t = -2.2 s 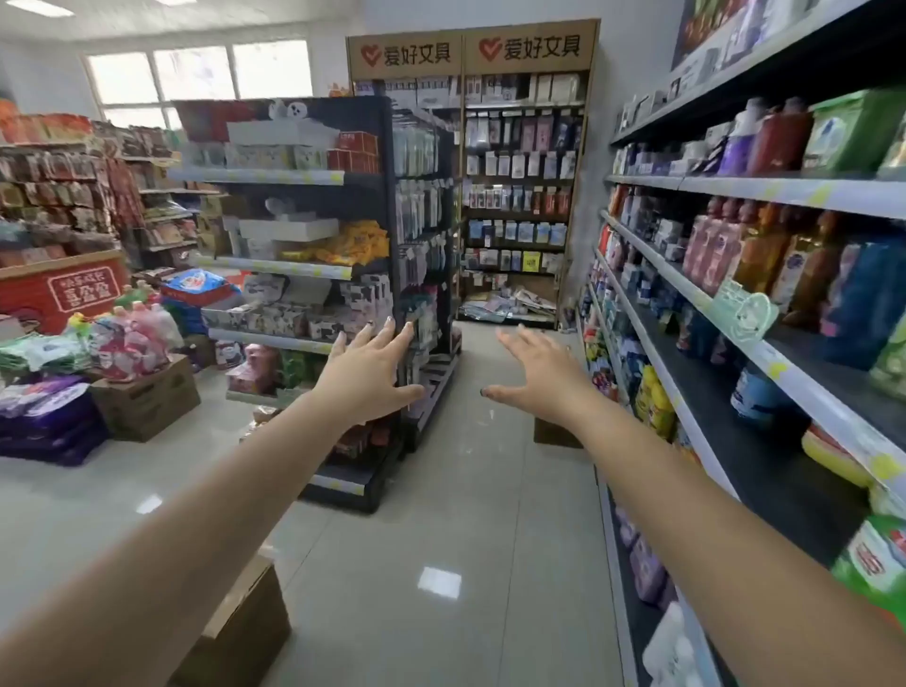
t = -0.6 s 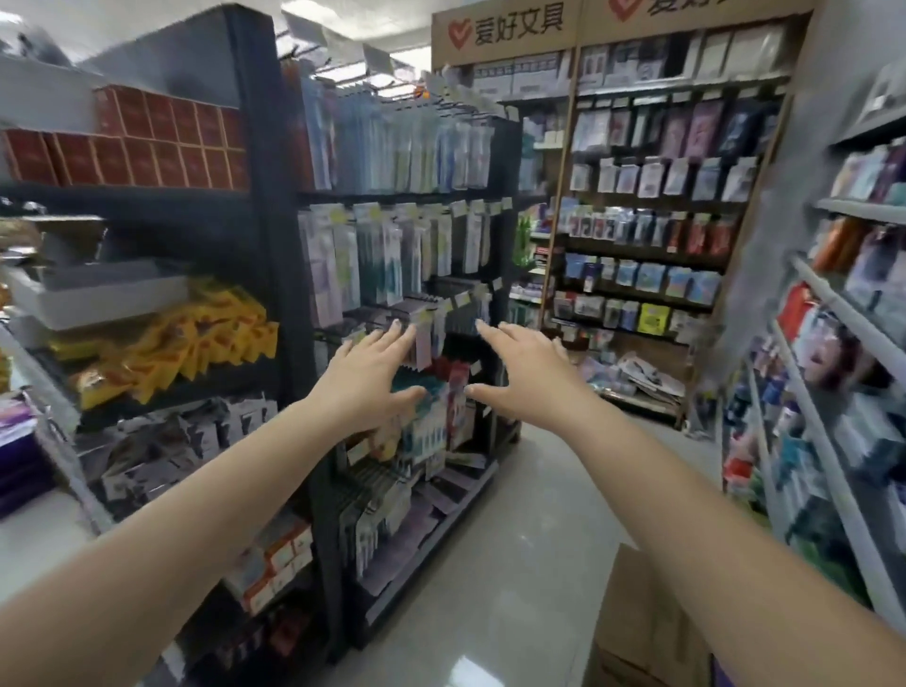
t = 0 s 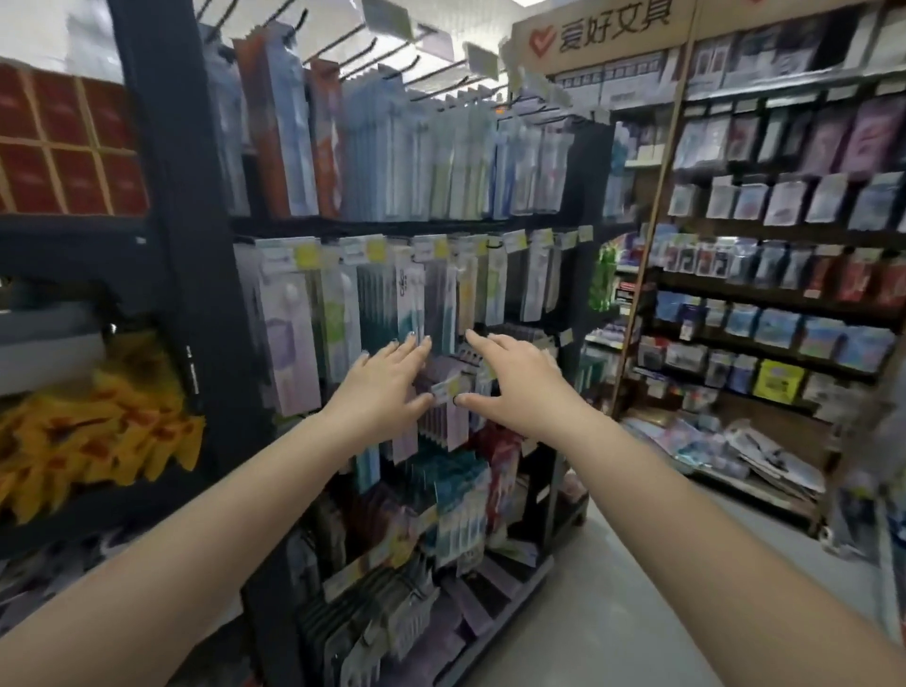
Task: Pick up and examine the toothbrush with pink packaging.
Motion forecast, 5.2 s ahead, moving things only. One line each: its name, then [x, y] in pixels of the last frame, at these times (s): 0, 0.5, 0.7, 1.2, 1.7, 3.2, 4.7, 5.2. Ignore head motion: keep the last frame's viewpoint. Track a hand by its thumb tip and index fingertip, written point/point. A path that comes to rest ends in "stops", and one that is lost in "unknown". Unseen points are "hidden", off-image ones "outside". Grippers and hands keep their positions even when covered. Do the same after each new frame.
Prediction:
pink pack with purple toothbrush: [287, 337] [287, 337] [287, 337] [287, 337] [287, 337] [279, 342] [279, 334] [323, 350]
left hand: [437, 389]/[430, 326] [463, 341]/[448, 302] [447, 335]/[432, 300] [424, 318]/[412, 283] [374, 319]/[361, 281] [305, 306]/[240, 288] [314, 295]/[255, 306] [354, 316]/[300, 320]
right hand: [450, 390]/[464, 321] [482, 333]/[477, 289] [463, 329]/[455, 287] [421, 314]/[409, 283] [400, 306]/[381, 287] [375, 308]/[353, 291] [377, 318]/[356, 301] [364, 342]/[343, 309]

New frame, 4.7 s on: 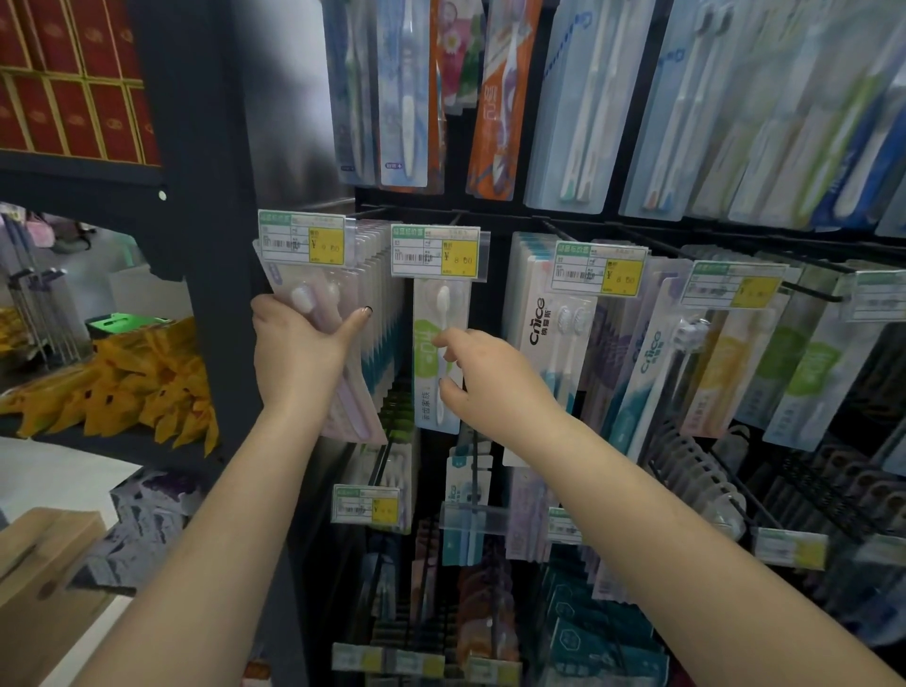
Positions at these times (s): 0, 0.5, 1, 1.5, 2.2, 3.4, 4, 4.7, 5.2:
pink pack with purple toothbrush: [323, 344] [368, 386] [398, 395] [414, 400] [412, 398] [466, 397] [515, 402] [568, 422] [592, 427]
pink pack with pale green toothbrush: hidden hidden [330, 343] [335, 344] [330, 337] [392, 390] [477, 414] [524, 429] [567, 442]
left hand: [364, 305]/[286, 301] [410, 354]/[331, 336] [408, 351]/[364, 339] [372, 341]/[285, 311] [367, 327]/[312, 321] [437, 395]/[370, 376] [519, 419]/[455, 387] [567, 437]/[500, 400] [603, 451]/[551, 414]
right hand: [439, 371]/[429, 331] [395, 403]/[402, 338] [404, 392]/[400, 366] [419, 389]/[413, 382] [418, 387]/[410, 379] [475, 389]/[465, 379] [517, 400]/[507, 401] [562, 414]/[545, 410] [584, 427]/[568, 415]

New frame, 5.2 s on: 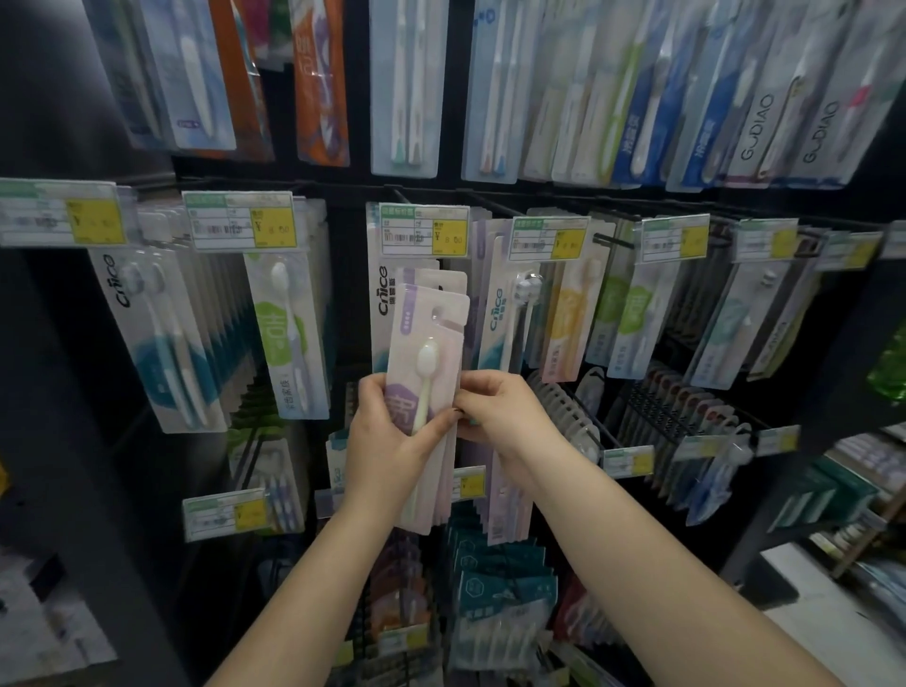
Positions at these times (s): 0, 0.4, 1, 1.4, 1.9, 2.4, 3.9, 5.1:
pink pack with purple toothbrush: [442, 388] [446, 388] [429, 383] [424, 382] [430, 379] [427, 378] [440, 387] [433, 387]
teal twin pack, black and white toothbrushes: [508, 323] [508, 323] [508, 328] [509, 327] [513, 326] [515, 330] [532, 383] [522, 358]
left hand: [456, 409]/[406, 382] [457, 392]/[425, 386] [447, 388]/[415, 389] [442, 387]/[410, 388] [448, 386]/[415, 388] [446, 388]/[414, 389] [458, 392]/[426, 393] [450, 398]/[417, 397]
right hand: [438, 389]/[423, 380] [452, 383]/[441, 377] [471, 312]/[561, 280] [470, 304]/[541, 281] [479, 301]/[545, 271] [476, 300]/[542, 276] [510, 339]/[556, 325] [484, 328]/[539, 299]

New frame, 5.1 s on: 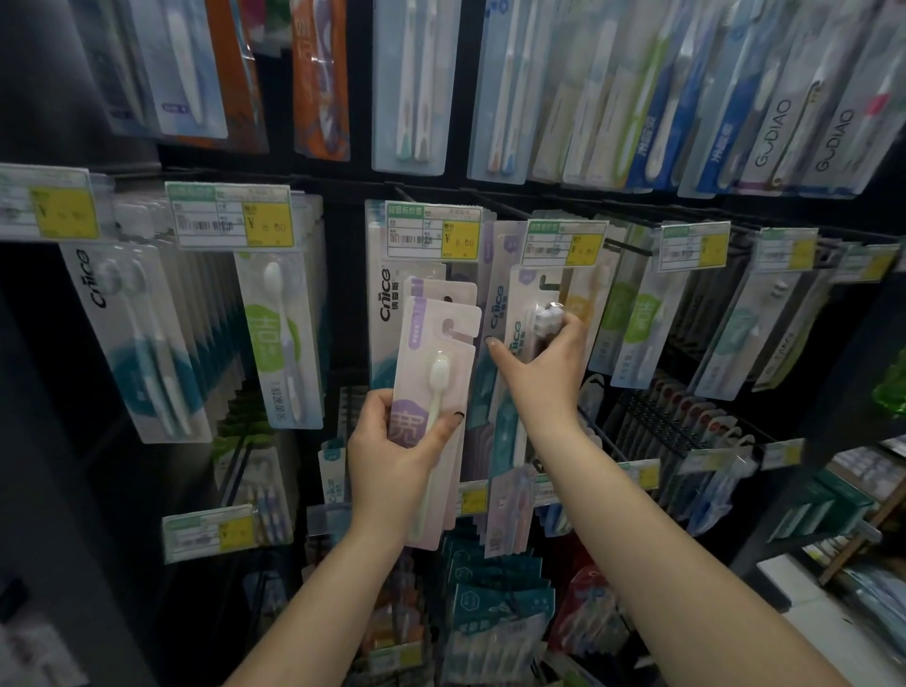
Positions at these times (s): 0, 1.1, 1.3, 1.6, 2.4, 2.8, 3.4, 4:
pink pack with purple toothbrush: [437, 399] [436, 393] [433, 395] [423, 395] [374, 418] [291, 449] [111, 458] [63, 474]
pink pack with pale green toothbrush: [430, 419] [430, 414] [428, 416] [418, 417] [370, 440] [289, 471] [104, 482] [58, 495]
teal twin pack, black and white toothbrushes: [529, 368] [529, 343] [524, 344] [516, 349] [473, 387] [407, 417] [266, 401] [181, 359]
left hand: [456, 412]/[421, 410] [454, 408]/[420, 406] [452, 409]/[418, 404] [441, 408]/[407, 407] [398, 425]/[356, 434] [322, 447]/[271, 460] [148, 460]/[80, 483] [98, 473]/[34, 493]
right hand: [491, 336]/[548, 307] [490, 313]/[557, 282] [483, 319]/[547, 287] [471, 326]/[535, 296] [419, 365]/[488, 319] [344, 403]/[417, 343] [168, 387]/[259, 323] [90, 354]/[167, 272]

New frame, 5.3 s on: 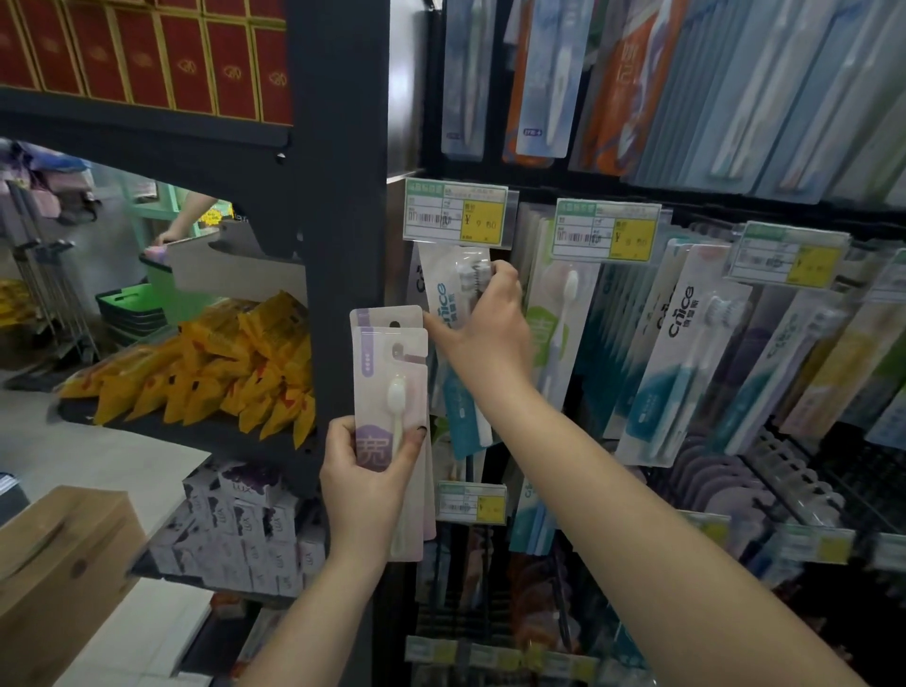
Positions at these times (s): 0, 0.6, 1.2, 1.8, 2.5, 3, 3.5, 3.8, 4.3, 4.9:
pink pack with purple toothbrush: [398, 424] [417, 412] [491, 396] [617, 418] [604, 433] stops
pink pack with pale green toothbrush: [394, 441] [413, 429] [486, 412] [609, 436] [598, 450] stops
teal twin pack, black and white toothbrushes: [463, 344] [446, 328] stops
teal twin pack, lilac and white toothbrushes: [779, 363] [779, 363] [779, 363] [779, 363] [778, 358] [790, 364] [797, 364] [793, 364] [805, 367] [790, 368]
left hand: [417, 428]/[382, 431] [439, 420]/[404, 420] [513, 409]/[475, 404] [639, 434]/[596, 427] [624, 443]/[585, 440] [621, 451]/[585, 444] [622, 453]/[585, 445] [616, 451]/[578, 443] stops
right hand: [416, 305]/[495, 255] [440, 315]/[495, 274] [611, 360]/[625, 341] [787, 353]/[871, 345] [735, 346]/[821, 330] [754, 348]/[847, 327] [758, 344]/[846, 328] [754, 346]/[842, 328] [764, 353]/[853, 329] [753, 346]/[840, 329]

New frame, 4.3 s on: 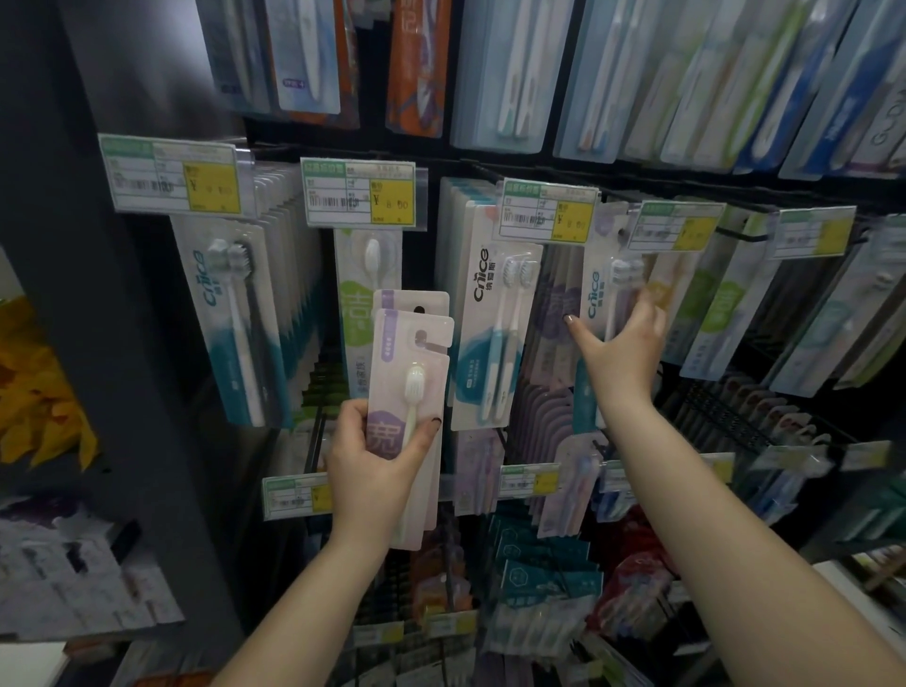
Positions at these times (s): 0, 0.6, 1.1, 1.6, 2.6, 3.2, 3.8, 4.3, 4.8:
pink pack with purple toothbrush: [413, 411] [411, 408] [421, 409] [423, 411] [389, 405] [281, 415] [177, 442] [189, 437] [262, 419]
pink pack with pale green toothbrush: [408, 428] [407, 425] [415, 425] [418, 427] [384, 422] [270, 434] [167, 463] [179, 457] [252, 440]
teal twin pack, lilac and white toothbrushes: [607, 319] [596, 320] [603, 317] [601, 322] [540, 356] [419, 370] [325, 376] [339, 377] [382, 397]
left hand: [432, 419]/[394, 419] [430, 417]/[392, 416] [439, 417]/[401, 418] [441, 420]/[403, 421] [410, 414]/[370, 412] [299, 420]/[258, 437] [195, 440]/[158, 459] [206, 436]/[170, 453] [280, 422]/[246, 430]
right hand: [573, 309]/[644, 280] [562, 303]/[634, 280] [567, 300]/[635, 270] [560, 314]/[635, 278] [492, 364]/[559, 304] [372, 397]/[436, 319] [267, 403]/[343, 317] [283, 392]/[362, 317] [328, 395]/[405, 325]

